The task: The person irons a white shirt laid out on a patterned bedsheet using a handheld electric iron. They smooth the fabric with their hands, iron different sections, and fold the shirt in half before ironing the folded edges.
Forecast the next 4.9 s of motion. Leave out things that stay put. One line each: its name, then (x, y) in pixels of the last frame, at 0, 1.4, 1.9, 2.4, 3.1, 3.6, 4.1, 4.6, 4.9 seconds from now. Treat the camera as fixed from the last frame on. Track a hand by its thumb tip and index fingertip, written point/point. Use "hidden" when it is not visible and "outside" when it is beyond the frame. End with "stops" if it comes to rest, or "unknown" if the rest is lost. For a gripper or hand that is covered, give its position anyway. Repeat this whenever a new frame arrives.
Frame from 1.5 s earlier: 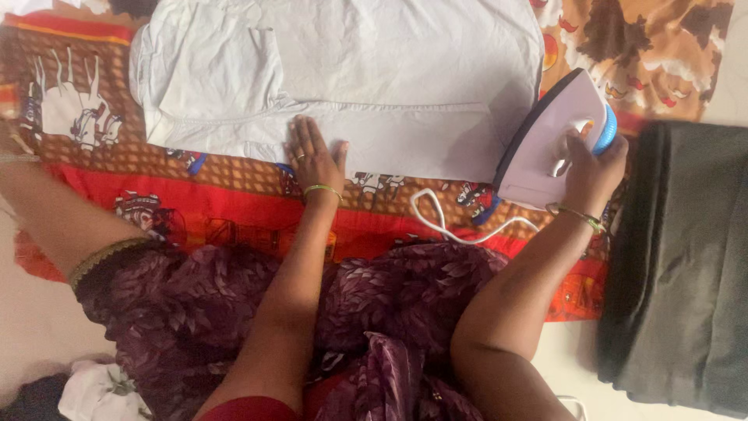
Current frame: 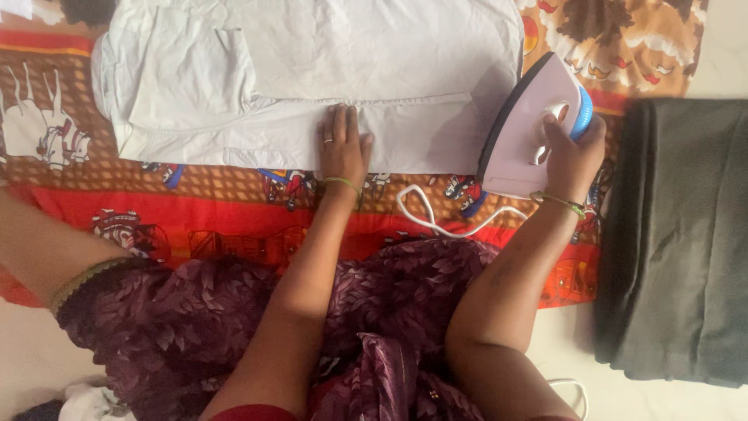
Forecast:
white and blue electric iron: (538, 129) (583, 126) (496, 114) (475, 112) (394, 115) (362, 126) (324, 132) (325, 138) (353, 138)
left hand: (371, 136)/(350, 107) (464, 163)/(455, 112) (456, 229)/(462, 194) (363, 206)/(332, 168) (347, 200)/(328, 169) stops
right hand: (550, 119)/(569, 118) (596, 122)/(619, 121) (493, 114)/(535, 81) (477, 119)/(507, 80) (404, 124)/(412, 77) (378, 143)/(376, 98) (344, 151)/(333, 110) (341, 149)/(332, 112) (374, 149)/(367, 108)

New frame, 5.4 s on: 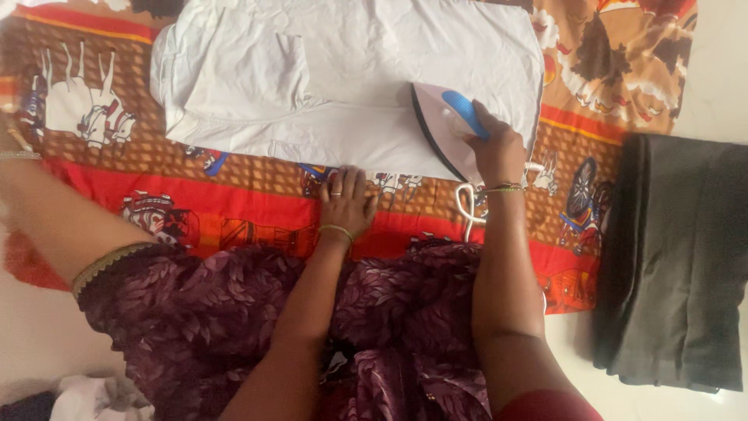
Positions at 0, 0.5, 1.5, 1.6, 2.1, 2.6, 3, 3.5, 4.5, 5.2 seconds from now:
white and blue electric iron: (452, 126) (484, 120) (408, 87) (420, 72) (491, 52) (532, 80) (559, 61) (595, 123) (593, 111) (529, 34)
right hand: (464, 136)/(478, 99) (496, 131)/(515, 94) (412, 88)/(424, 43) (423, 68)/(438, 25) (499, 46)/(525, 3) (543, 84)/(573, 42) (577, 48)/(594, 36) (601, 134)/(648, 100) (605, 112)/(643, 79) (557, 21)/(561, 20)

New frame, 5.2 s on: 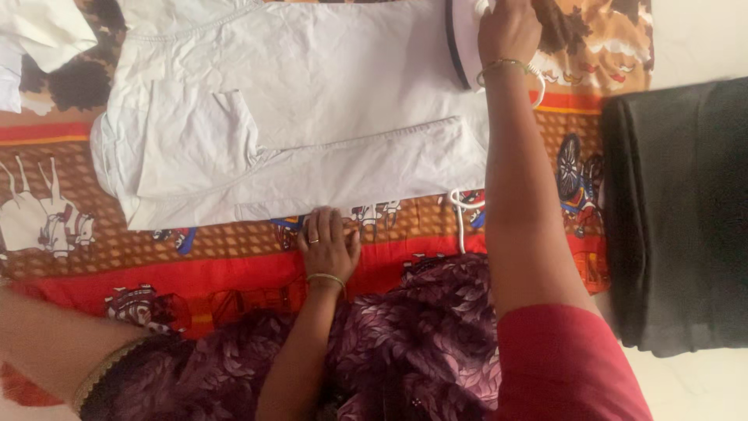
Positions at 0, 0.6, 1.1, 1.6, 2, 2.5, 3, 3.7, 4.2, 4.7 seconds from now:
white and blue electric iron: (473, 32) (526, 56) (456, 42) (469, 30) (556, 70) (576, 208) (620, 313) (627, 227) (620, 235) (632, 246)
right hand: (499, 13)/(503, 10) (548, 48)/(562, 10) (475, 23)/(483, 2) (496, 4)/(498, 6) (580, 63)/(597, 15) (581, 209)/(611, 177) (622, 307)/(660, 299) (590, 226)/(611, 233) (581, 245)/(616, 241) (591, 253)/(642, 251)

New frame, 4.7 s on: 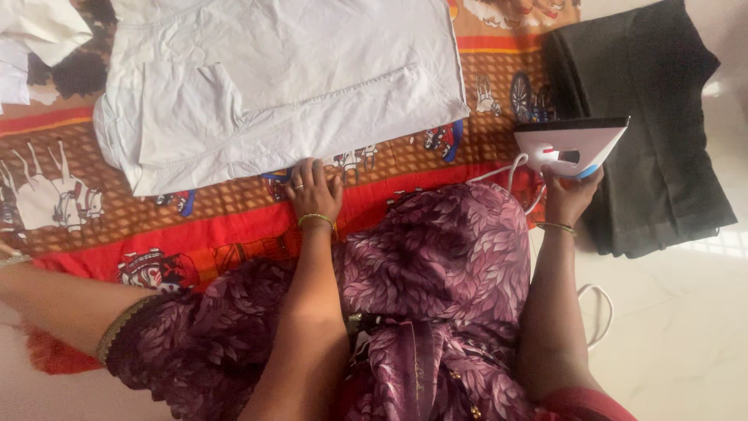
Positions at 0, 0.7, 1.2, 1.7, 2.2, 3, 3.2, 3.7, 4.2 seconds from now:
white shirt: (280, 80) (280, 80) (277, 83) (283, 90) (280, 88) (268, 86) (271, 117) (286, 155) (283, 170)
left hand: (337, 179)/(318, 161) (223, 196)/(201, 195) (155, 182)/(160, 177) (151, 175)/(153, 176) (150, 180)/(153, 180) (87, 172)/(87, 167) (103, 199)/(102, 192) (142, 266)/(142, 261) (147, 285)/(122, 281)
right hand: (543, 168)/(585, 158) (436, 112)/(435, 126) (436, 107)/(445, 104) (442, 105)/(446, 98) (442, 102)/(449, 98) (461, 81)/(469, 65) (460, 108)/(463, 99) (467, 143)/(471, 151) (466, 170)/(493, 155)

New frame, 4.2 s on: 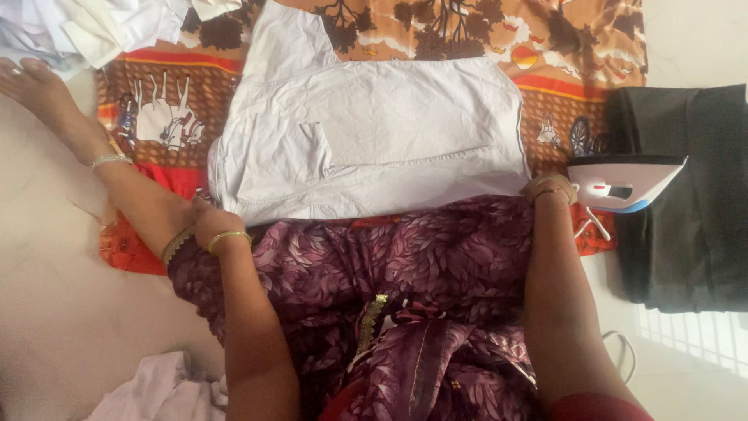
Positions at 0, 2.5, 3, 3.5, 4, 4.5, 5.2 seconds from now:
white shirt: (368, 138) (365, 127) (363, 138) (354, 161) (338, 159) (348, 154) (366, 154)
right hand: (517, 188)/(545, 181) (459, 65)/(455, 49) (467, 68)/(465, 60) (483, 93)/(479, 90) (497, 134)/(496, 129) (499, 142)/(498, 140) (549, 134)/(553, 137)

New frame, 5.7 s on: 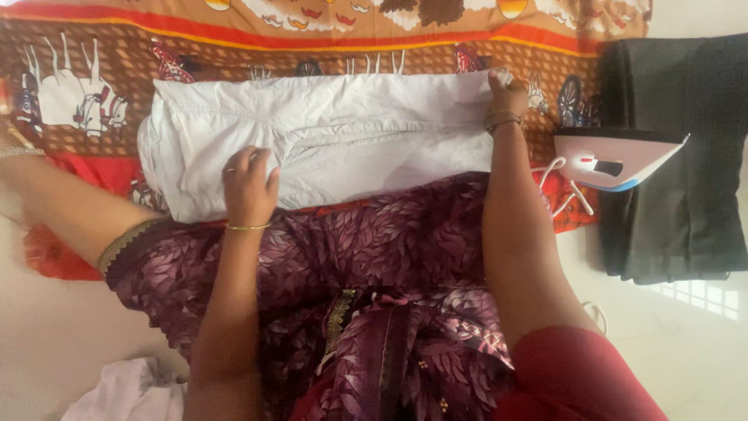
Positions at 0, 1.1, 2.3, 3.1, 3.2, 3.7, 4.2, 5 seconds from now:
left hand: (279, 171)/(268, 150) (394, 156)/(387, 123) (395, 181)/(404, 154) (376, 183)/(388, 164) (378, 182)/(392, 166) (395, 194)/(415, 173) (433, 177)/(462, 163) (387, 134)/(375, 105)
right hand: (490, 75)/(499, 89) (486, 83)/(489, 96) (470, 119)/(478, 110) (481, 142)/(496, 139) (477, 144)/(490, 137) (456, 138)/(458, 134) (467, 120)/(471, 116) (451, 118)/(459, 112)

